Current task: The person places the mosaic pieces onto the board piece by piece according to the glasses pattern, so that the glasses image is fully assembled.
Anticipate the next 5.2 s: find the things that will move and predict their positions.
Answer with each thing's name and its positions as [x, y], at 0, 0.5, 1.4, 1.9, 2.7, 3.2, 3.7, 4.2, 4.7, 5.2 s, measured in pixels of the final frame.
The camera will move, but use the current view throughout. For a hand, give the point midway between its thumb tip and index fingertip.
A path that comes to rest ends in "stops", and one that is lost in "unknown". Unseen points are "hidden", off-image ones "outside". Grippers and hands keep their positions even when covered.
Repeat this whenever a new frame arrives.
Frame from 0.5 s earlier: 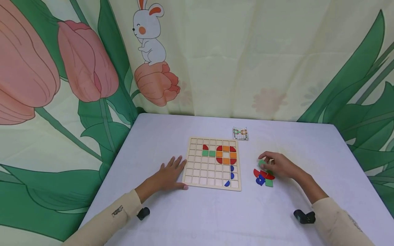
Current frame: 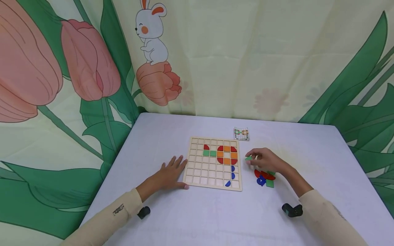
green square tile: [249, 159] [230, 153] [210, 144] [203, 145] [200, 146] stops
right hand: [249, 161] [231, 154] [212, 145] [205, 146] [201, 147] [213, 148] [253, 157] [273, 172] stops

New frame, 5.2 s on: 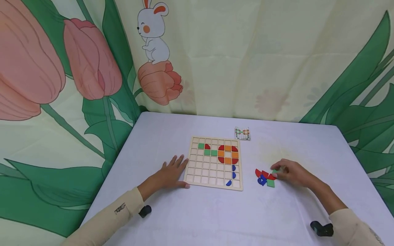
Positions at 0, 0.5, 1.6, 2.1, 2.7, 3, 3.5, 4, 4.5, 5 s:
green square tile: [275, 172] [277, 173] [241, 157] [236, 157] [253, 161] stops
right hand: [275, 174] [278, 175] [243, 159] [237, 158] [255, 162] [257, 164] [259, 172] stops

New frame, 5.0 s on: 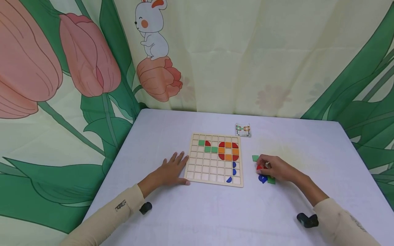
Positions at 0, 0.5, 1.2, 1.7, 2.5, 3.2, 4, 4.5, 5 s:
green square tile: [255, 158] [255, 158] [255, 158] [255, 158] [255, 158] [255, 158] [256, 158] [255, 158] [242, 156]
red quarter-circle tile: [260, 167] [239, 156] [204, 142] [194, 141] stops
right hand: [259, 170] [239, 159] [204, 145] [195, 143] [200, 141] [247, 150] [258, 160] [257, 158] [243, 157]

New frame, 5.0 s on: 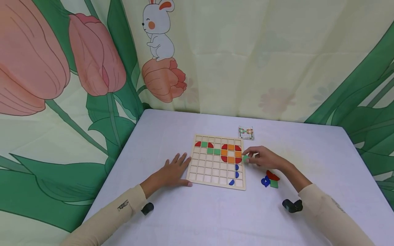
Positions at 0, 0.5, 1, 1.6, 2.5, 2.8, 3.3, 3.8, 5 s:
green square tile: [245, 159] [223, 153] [208, 152] [198, 149] stops
right hand: [246, 159] [225, 154] [211, 153] [200, 152] [199, 151] [199, 152] [204, 153] [246, 162] [268, 175]

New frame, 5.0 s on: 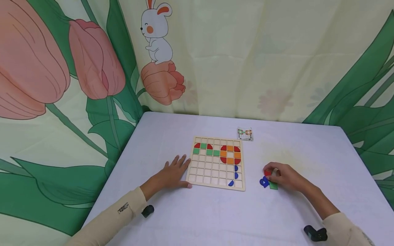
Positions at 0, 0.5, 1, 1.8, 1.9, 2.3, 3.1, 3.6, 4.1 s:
red quarter-circle tile: [268, 173] [265, 174] [248, 163] [217, 159] [214, 159] [204, 157] [196, 156] stops
right hand: [267, 176] [265, 177] [249, 166] [219, 162] [216, 161] [205, 159] [199, 159] [199, 159] [220, 156]

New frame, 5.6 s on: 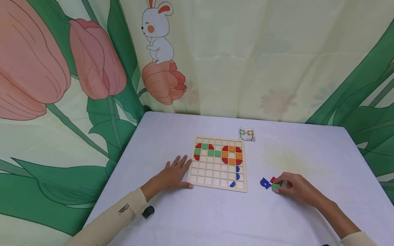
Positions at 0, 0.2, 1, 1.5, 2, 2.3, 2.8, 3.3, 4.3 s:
green square tile: [276, 187] [276, 187] [236, 170] [214, 162] [204, 157] stops
right hand: [277, 189] [277, 190] [236, 173] [215, 165] [204, 159] [203, 160] [204, 159] [232, 162] [277, 181]

